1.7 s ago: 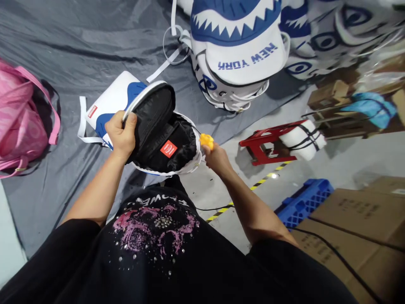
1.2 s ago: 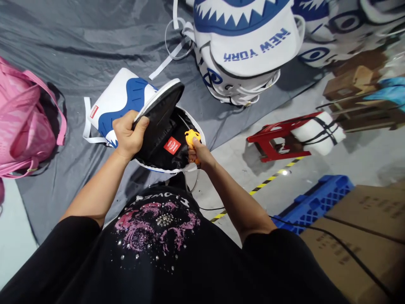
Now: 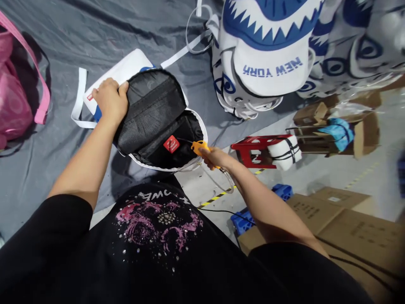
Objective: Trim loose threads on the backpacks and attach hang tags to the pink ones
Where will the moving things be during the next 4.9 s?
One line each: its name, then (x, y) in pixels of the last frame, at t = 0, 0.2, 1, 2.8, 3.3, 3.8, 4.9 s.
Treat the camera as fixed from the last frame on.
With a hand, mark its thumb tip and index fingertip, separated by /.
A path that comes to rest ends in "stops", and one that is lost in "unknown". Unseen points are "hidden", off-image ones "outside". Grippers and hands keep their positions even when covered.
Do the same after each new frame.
white and blue shark backpack: (149, 111) (149, 115) (146, 117) (127, 127) (129, 132) (128, 132) (145, 130)
yellow air blow gun: (201, 149) (160, 149) (194, 140) (149, 117) (137, 151) (163, 135) (197, 135)
left hand: (128, 85)/(119, 95) (123, 87)/(117, 95) (125, 85)/(120, 94) (167, 170)/(169, 170) (174, 184)/(175, 180) (166, 186)/(163, 189) (114, 125)/(102, 116)
right hand: (197, 147)/(196, 156) (163, 156)/(166, 151) (191, 146)/(195, 142) (156, 124)/(162, 114) (147, 155)/(151, 144) (155, 139)/(164, 130) (194, 148)/(194, 144)

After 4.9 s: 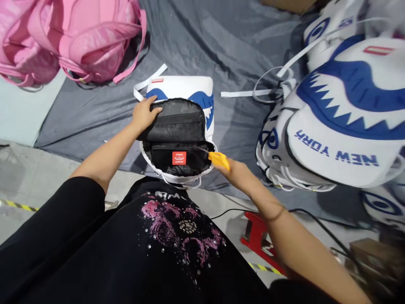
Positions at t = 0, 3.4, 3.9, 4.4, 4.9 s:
yellow air blow gun: (219, 160) (175, 125) (223, 114) (179, 140) (224, 127)
pink checkered shark backpack: (98, 38) (88, 38) (146, 128) (162, 135) (161, 132)
left hand: (159, 109)/(156, 98) (110, 84)/(117, 76) (139, 142)/(131, 120) (129, 133)/(143, 146) (160, 157)/(157, 138)
right hand: (209, 169)/(210, 167) (169, 122)/(169, 129) (226, 106)/(214, 116) (178, 135)/(185, 146) (220, 124)/(224, 137)

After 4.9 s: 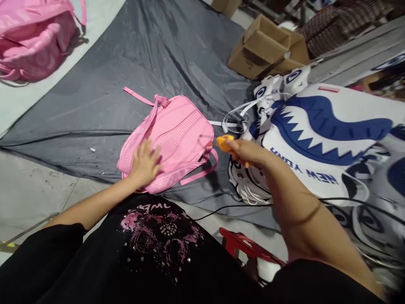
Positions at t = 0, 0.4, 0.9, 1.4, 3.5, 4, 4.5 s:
yellow air blow gun: (225, 144) (226, 158) (217, 153) (195, 190) hidden hidden (178, 202)
pink checkered shark backpack: (168, 142) (170, 141) (169, 136) (170, 135) (165, 139) (179, 139) (171, 138)
left hand: (161, 168)/(159, 148) (174, 178)/(175, 172) (159, 156)/(161, 154) (129, 142)/(134, 142) (148, 161)/(153, 140) (175, 163)/(184, 153) (147, 192)/(144, 195)
right hand: (222, 140)/(225, 153) (228, 152)/(231, 164) (218, 149)/(222, 163) (195, 190)/(194, 195) (122, 161)/(122, 148) unknown

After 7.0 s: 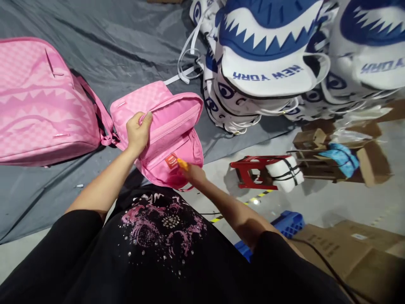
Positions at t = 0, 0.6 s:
yellow air blow gun: (182, 164) (180, 150)
pink checkered shark backpack: (159, 131) (171, 118)
left hand: (154, 110)/(144, 126) (155, 120)/(145, 131)
right hand: (178, 169)/(181, 169) (177, 152)/(179, 150)

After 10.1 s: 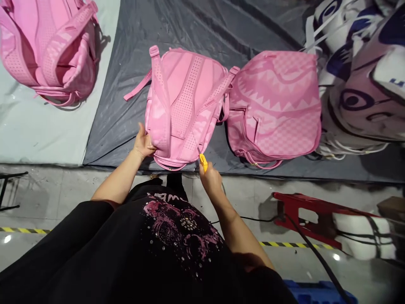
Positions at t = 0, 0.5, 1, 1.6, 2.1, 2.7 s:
yellow air blow gun: hidden (207, 162) (210, 162) (207, 164) (220, 168) (205, 128)
pink camouflage shark backpack: (187, 108) (190, 106) (194, 103) (194, 104) (197, 100) (203, 113)
left hand: (141, 122)/(156, 129) (163, 122)/(160, 133) (165, 140)/(161, 138) (158, 142)/(158, 142) (144, 142)/(143, 140) (194, 167)/(202, 155)

